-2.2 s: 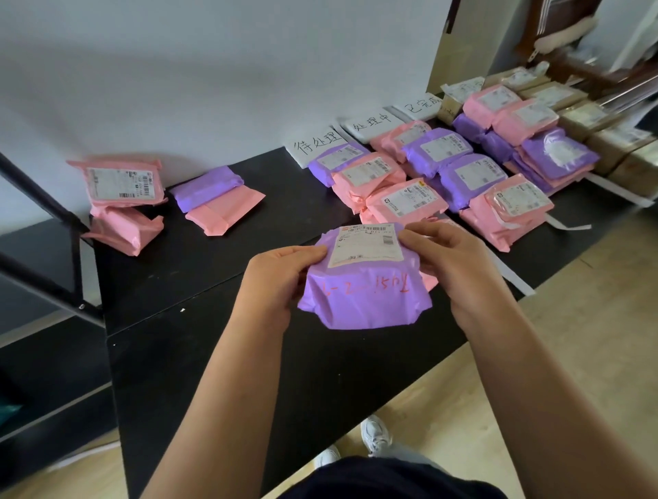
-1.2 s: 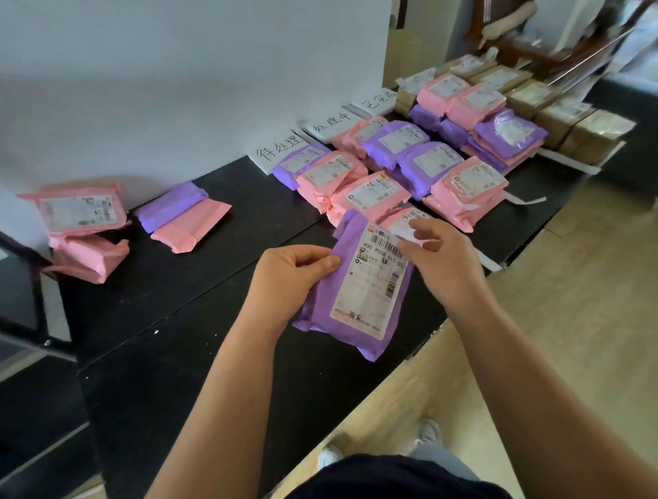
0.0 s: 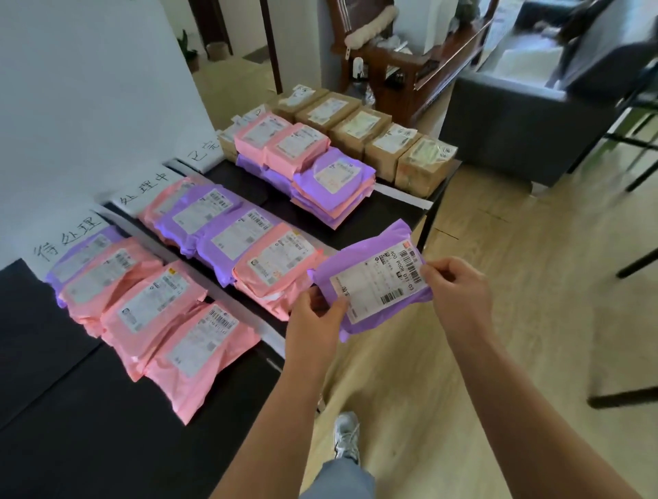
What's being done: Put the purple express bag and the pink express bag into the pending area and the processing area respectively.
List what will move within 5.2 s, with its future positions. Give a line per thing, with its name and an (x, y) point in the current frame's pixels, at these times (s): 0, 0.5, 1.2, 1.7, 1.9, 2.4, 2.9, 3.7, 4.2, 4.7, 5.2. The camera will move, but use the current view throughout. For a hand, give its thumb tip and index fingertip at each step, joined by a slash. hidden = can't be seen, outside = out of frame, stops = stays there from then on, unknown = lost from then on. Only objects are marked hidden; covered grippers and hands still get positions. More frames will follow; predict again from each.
thick purple express bag: (372, 280) (380, 228) (368, 225) (371, 217) (379, 206) (379, 206) hidden hidden hidden hidden hidden
left hand: (342, 293)/(333, 288) (358, 215)/(352, 217) (369, 220)/(365, 219) (355, 209)/(330, 209) (326, 224)/(298, 221) (209, 416)/(163, 418) outside outside outside outside outside
right hand: (427, 266)/(422, 271) (416, 204)/(412, 201) (398, 197)/(393, 196) (379, 182)/(372, 167) (348, 191)/(339, 174) (227, 366)/(211, 335) outside/(52, 476) outside outside outside outside

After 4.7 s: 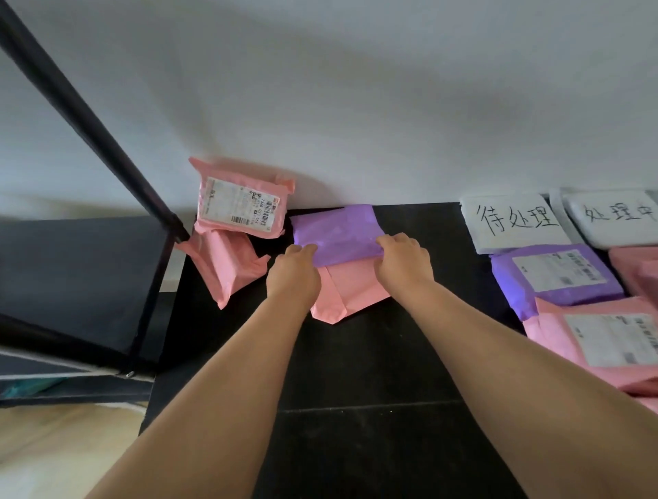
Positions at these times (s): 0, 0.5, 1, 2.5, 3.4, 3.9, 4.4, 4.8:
flat purple express bag: (338, 235) (337, 234) (353, 247) outside outside outside outside outside
left hand: (304, 269)/(311, 242) (302, 252)/(309, 243) (293, 246)/(302, 242) outside outside outside outside outside
right hand: (385, 256)/(379, 239) (385, 244)/(376, 236) (405, 236)/(399, 233) outside outside outside outside outside

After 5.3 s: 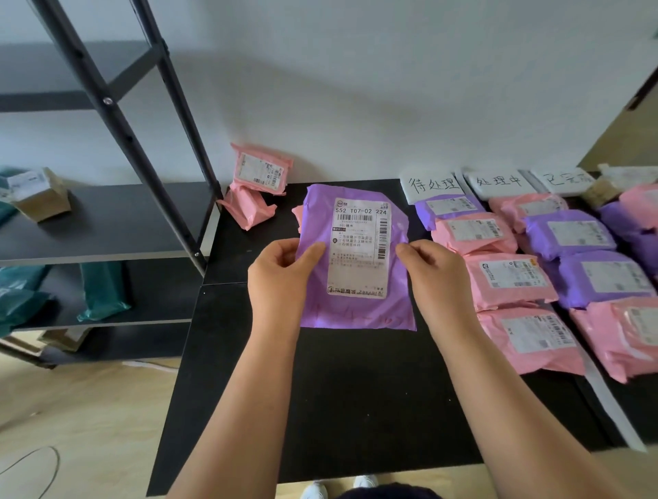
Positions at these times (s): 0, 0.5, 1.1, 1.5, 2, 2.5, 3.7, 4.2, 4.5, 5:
flat purple express bag: (357, 257) (347, 257) (344, 263) (353, 270) (364, 271) (437, 289) outside outside outside outside
left hand: (318, 241)/(310, 241) (297, 224)/(306, 243) (296, 227)/(299, 246) (303, 250)/(300, 254) (314, 258)/(314, 250) (397, 287)/(405, 275) outside outside outside outside
right hand: (400, 247)/(401, 265) (385, 240)/(390, 267) (383, 260)/(385, 266) (392, 256)/(394, 262) (399, 273)/(405, 277) (491, 341)/(498, 328) outside outside outside outside

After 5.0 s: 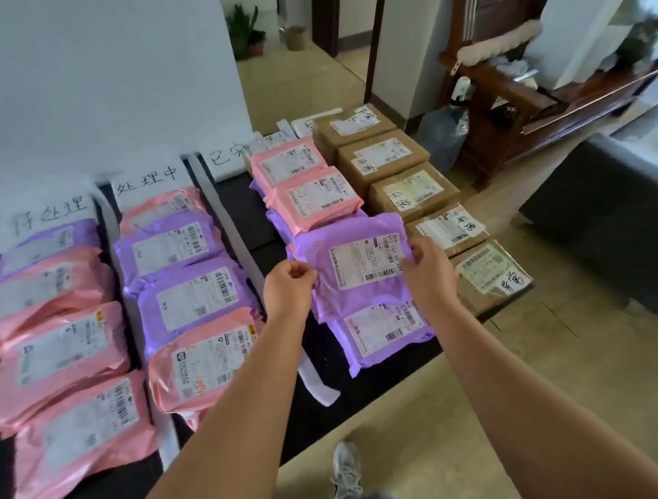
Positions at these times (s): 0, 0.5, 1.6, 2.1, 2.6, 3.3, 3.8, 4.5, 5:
left hand: (311, 270)/(309, 271) (323, 287)/(315, 263) (264, 298)/(245, 266) (35, 424)/(17, 376) outside outside outside outside outside
right hand: (405, 260)/(403, 245) (386, 254)/(389, 235) (304, 264)/(306, 239) (100, 383)/(106, 336) outside outside outside outside outside

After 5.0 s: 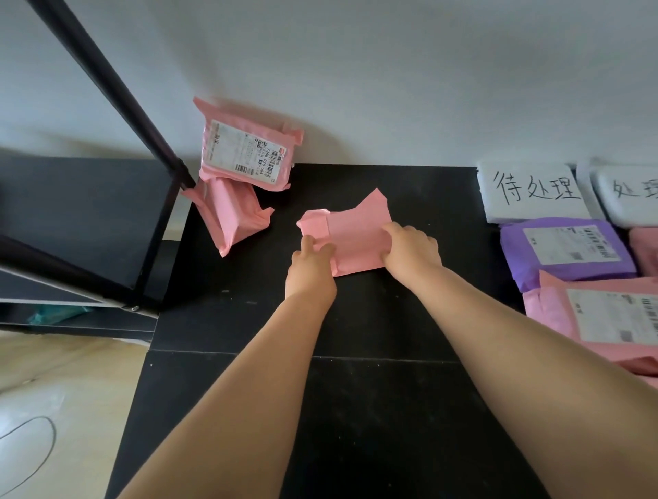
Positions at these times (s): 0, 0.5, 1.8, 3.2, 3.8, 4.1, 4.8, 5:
pink express bag: (350, 236) (361, 271) outside outside outside outside outside outside
left hand: (314, 281)/(330, 250) (316, 300)/(321, 265) outside outside outside outside outside outside
right hand: (388, 250)/(387, 226) (383, 281)/(396, 257) outside outside outside outside outside outside

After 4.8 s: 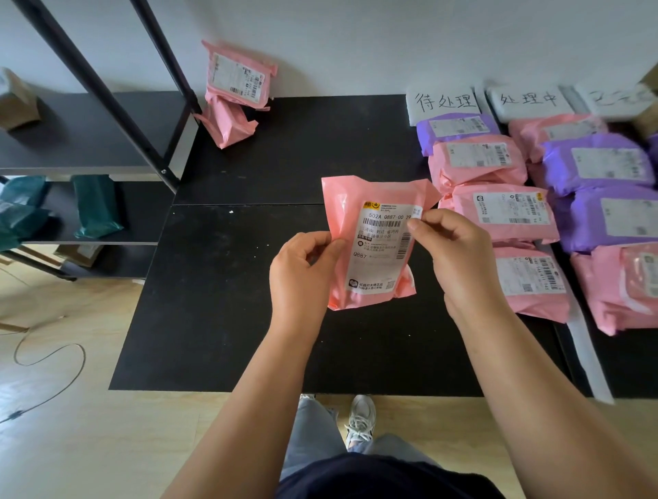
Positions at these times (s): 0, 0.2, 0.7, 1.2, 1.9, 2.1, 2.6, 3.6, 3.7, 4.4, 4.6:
pink express bag: (375, 242) (375, 244) (384, 252) (366, 235) (372, 247) (377, 251) (379, 270) (405, 258) (413, 255) (512, 275) (533, 273)
left hand: (336, 239)/(337, 233) (335, 237)/(333, 232) (348, 242)/(350, 246) (327, 229)/(335, 235) (338, 229)/(335, 236) (346, 236)/(332, 232) (342, 247)/(343, 253) (376, 240)/(379, 243) (384, 237)/(389, 242) (481, 238)/(488, 241) (484, 244)/(489, 243)
right hand: (412, 221)/(411, 224) (413, 217)/(410, 225) (418, 213)/(412, 219) (392, 243)/(388, 245) (398, 234)/(395, 239) (403, 239)/(399, 235) (403, 253)/(407, 244) (444, 245)/(460, 221) (458, 242)/(478, 220) (563, 269)/(558, 264) (583, 276)/(579, 274)

